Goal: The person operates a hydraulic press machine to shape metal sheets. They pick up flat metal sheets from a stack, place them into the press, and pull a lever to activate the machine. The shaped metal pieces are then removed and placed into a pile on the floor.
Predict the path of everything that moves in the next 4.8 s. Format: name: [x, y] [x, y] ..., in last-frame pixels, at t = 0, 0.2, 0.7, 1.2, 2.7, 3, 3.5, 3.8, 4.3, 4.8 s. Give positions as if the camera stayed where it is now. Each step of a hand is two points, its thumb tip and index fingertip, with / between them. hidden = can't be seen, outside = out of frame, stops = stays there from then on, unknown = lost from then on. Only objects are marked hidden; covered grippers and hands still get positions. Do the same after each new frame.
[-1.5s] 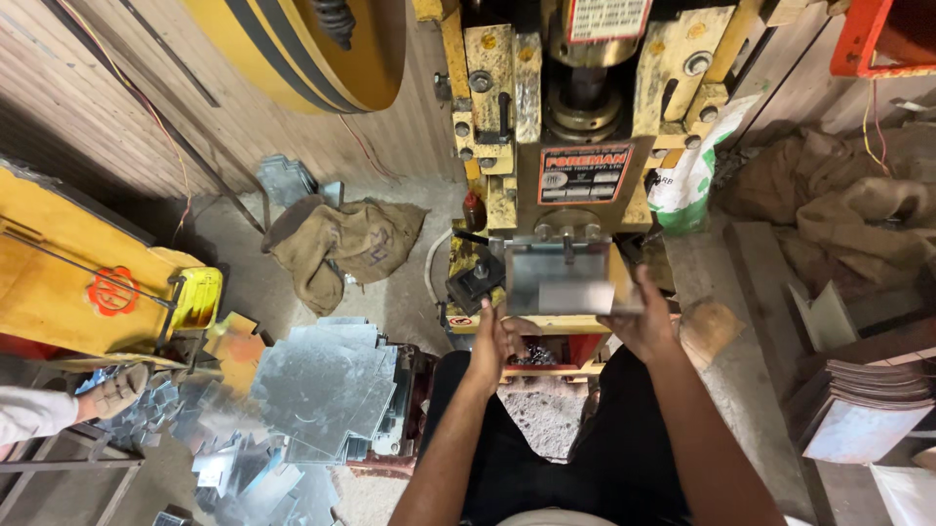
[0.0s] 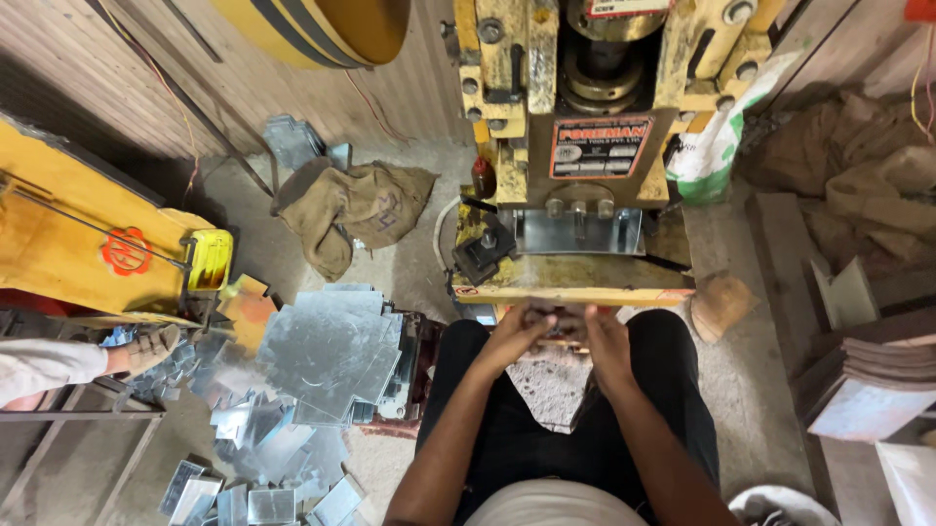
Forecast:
galvanized metal sheet: [579, 234] [581, 233] [552, 344] [433, 447] [473, 379] [561, 297] [582, 244] [571, 248] [559, 257] [501, 313]
left hand: [551, 320]/[549, 312] [574, 246]/[584, 274] [529, 338]/[548, 345] [461, 358]/[499, 369] [532, 385]/[506, 341] [548, 343]/[517, 287] [528, 301]/[511, 273] [521, 291]/[512, 265] [523, 288]/[499, 266] [528, 311]/[495, 267]
right hand: [590, 309]/[573, 313] [601, 311]/[574, 321] [643, 298]/[601, 302] [531, 309]/[507, 306] [585, 348]/[603, 305] [611, 320]/[652, 297] [591, 296]/[633, 271] [597, 291]/[624, 260] [600, 290]/[640, 260] [619, 303]/[622, 266]

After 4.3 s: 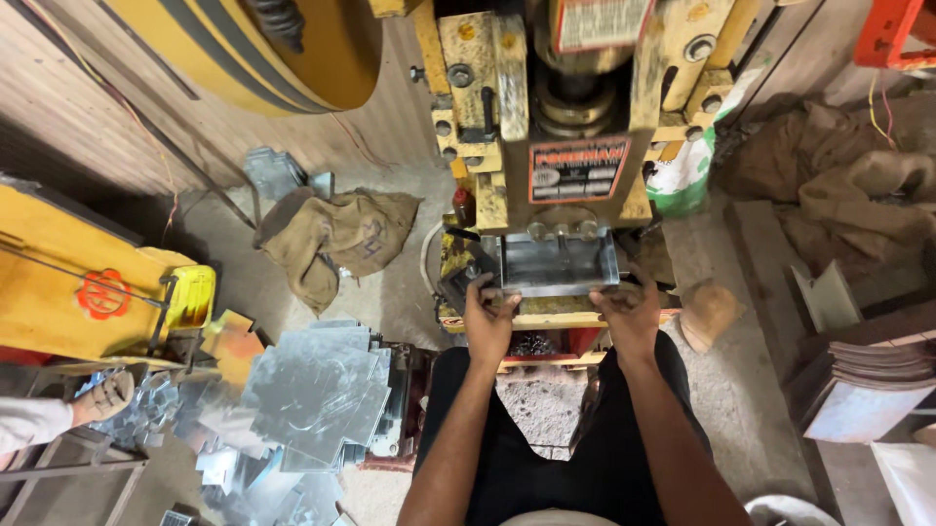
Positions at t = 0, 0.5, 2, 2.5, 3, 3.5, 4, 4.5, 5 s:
galvanized metal sheet: [317, 392] [317, 392] [309, 414] [287, 413] [524, 358] [551, 319] [556, 313] [564, 279] [558, 309]
left hand: [517, 298]/[493, 278] [524, 320]/[489, 278] [272, 440]/[224, 469] [260, 435]/[239, 437] [469, 352]/[451, 338] [498, 350]/[487, 332] [484, 331]/[499, 329] [459, 327]/[499, 322] [528, 353]/[563, 348]
right hand: [593, 297]/[629, 266] [613, 308]/[613, 272] [446, 441]/[427, 440] [469, 441]/[453, 431] [583, 394]/[573, 373] [611, 350]/[616, 324] [637, 323]/[613, 327] [675, 306]/[621, 297] [570, 442]/[548, 436]

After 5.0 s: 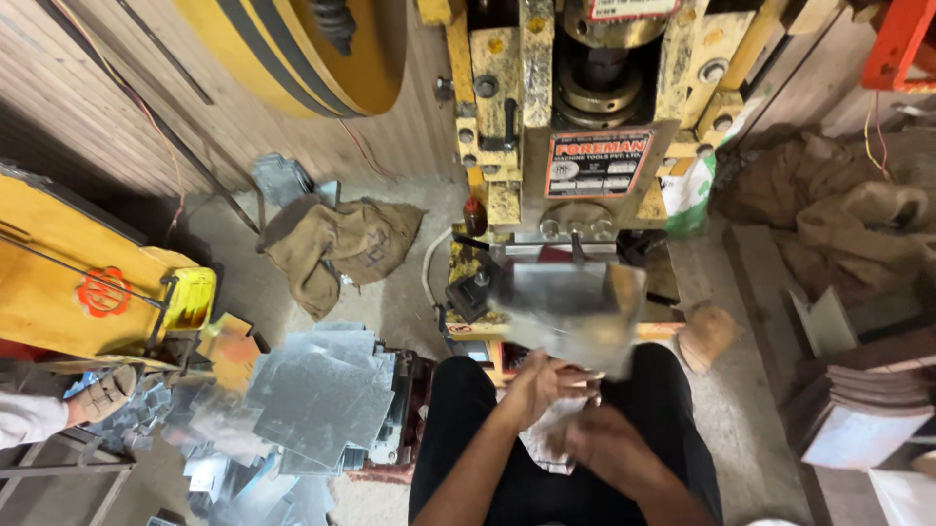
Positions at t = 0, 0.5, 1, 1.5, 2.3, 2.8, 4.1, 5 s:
galvanized metal sheet: [567, 310] [570, 307] [569, 304] [575, 289] [569, 292] [569, 295] [581, 337] [568, 284]
left hand: [539, 351]/[573, 348] [514, 333]/[521, 337] [511, 340]/[523, 337] [480, 329]/[516, 324] [529, 325]/[520, 305] [532, 369]/[551, 353] [521, 347]/[532, 353] [536, 324]/[512, 288]
right hand: [583, 434]/[561, 428] [637, 348]/[637, 327] [647, 327]/[632, 326] [677, 313]/[638, 311] [585, 337]/[576, 336] [582, 335]/[577, 338] [644, 327]/[611, 318] [598, 320]/[622, 267]

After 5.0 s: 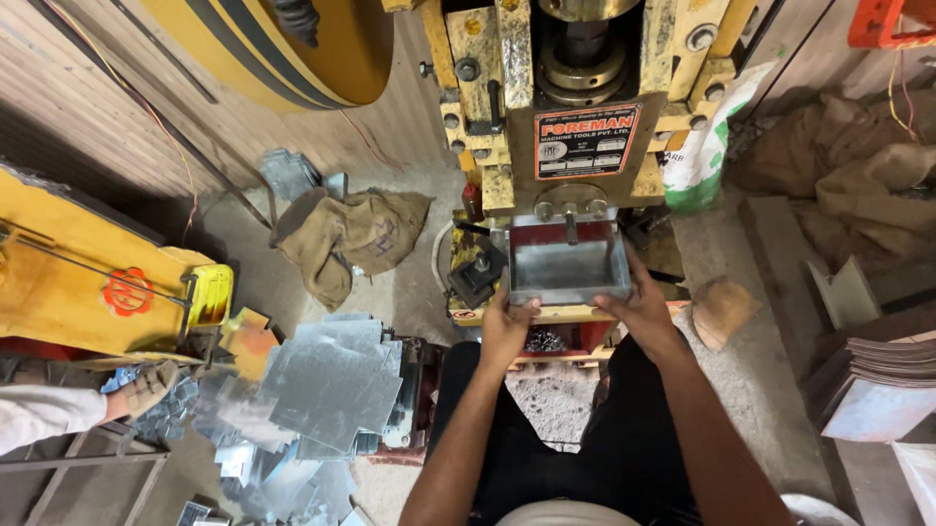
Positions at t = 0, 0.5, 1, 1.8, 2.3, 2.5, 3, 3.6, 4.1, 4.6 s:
galvanized metal sheet: [567, 263] [567, 256] [570, 265] [544, 324] [345, 521] outside hidden hidden hidden hidden
galvanized metal sheet: [331, 384] [331, 384] [331, 384] [331, 384] [331, 384] [331, 384] [331, 384] [331, 402] [330, 427] [335, 430]
left hand: [537, 304]/[512, 269] [530, 293]/[509, 265] [531, 282]/[498, 280] [511, 394]/[506, 366] [486, 406]/[481, 384] [411, 407]/[395, 395] [359, 430]/[328, 441] [361, 351]/[322, 341] [338, 415]/[297, 413] [291, 456]/[279, 456]
right hand: [598, 299]/[624, 244] [598, 289]/[626, 256] [597, 284]/[635, 256] [604, 318]/[614, 296] [441, 448]/[428, 467] [457, 426]/[442, 431] [562, 335]/[559, 325] [550, 357]/[544, 353] [547, 359]/[542, 356] [537, 360]/[530, 359]

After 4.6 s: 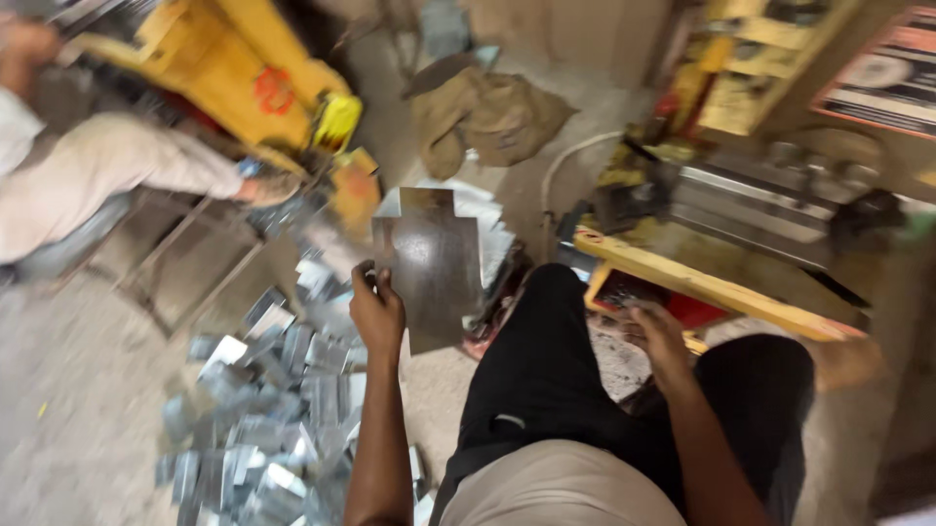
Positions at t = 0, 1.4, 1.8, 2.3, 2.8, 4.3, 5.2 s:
galvanized metal sheet: [427, 270] [718, 266] [722, 263] [738, 251] [738, 284] [737, 249] [732, 247]
left hand: [384, 272]/[373, 267] [643, 265]/[651, 266] [626, 240]/[651, 260] [628, 231]/[667, 253] [690, 297]/[716, 298] [624, 229]/[654, 246] [655, 275]/[655, 248]
right hand: [636, 308]/[626, 303] [796, 315]/[782, 304] [830, 319]/[792, 306] [843, 283]/[811, 273] [688, 405]/[659, 397] [843, 309]/[787, 286] [725, 299]/[709, 300]

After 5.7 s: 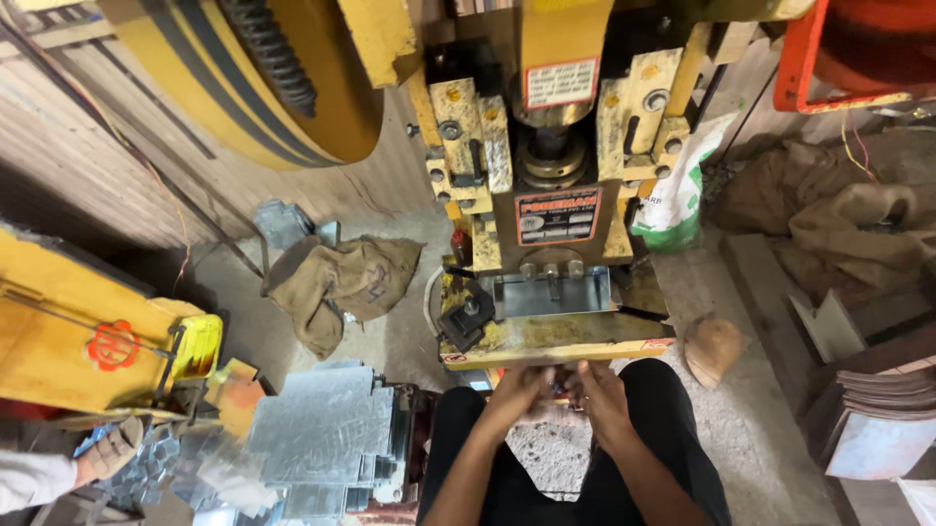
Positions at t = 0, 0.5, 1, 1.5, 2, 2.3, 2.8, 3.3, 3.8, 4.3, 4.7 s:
galvanized metal sheet: [553, 292] [560, 332] [562, 308] [556, 301] [555, 306] [577, 296] [593, 353] outside hidden hidden hidden
galvanized metal sheet: [322, 424] [322, 424] [322, 424] [322, 424] [322, 424] [322, 424] [322, 424] [322, 424] [315, 453] [314, 482] [417, 412]
left hand: [548, 372]/[547, 364] [544, 361]/[540, 382] [496, 338]/[516, 331] [514, 336]/[506, 313] [519, 329]/[491, 318] [537, 334]/[512, 299] [545, 426]/[538, 388] [495, 409]/[493, 393] [332, 443]/[297, 436] [289, 506]/[266, 515] [376, 433]/[363, 421]
right hand: [582, 362]/[570, 368] [626, 357]/[603, 354] [599, 325]/[639, 326] [590, 332]/[613, 302] [587, 324]/[616, 304] [602, 322]/[613, 297] [645, 350]/[647, 334] outside [486, 458]/[467, 464] [509, 445]/[493, 450] [560, 435]/[545, 413]

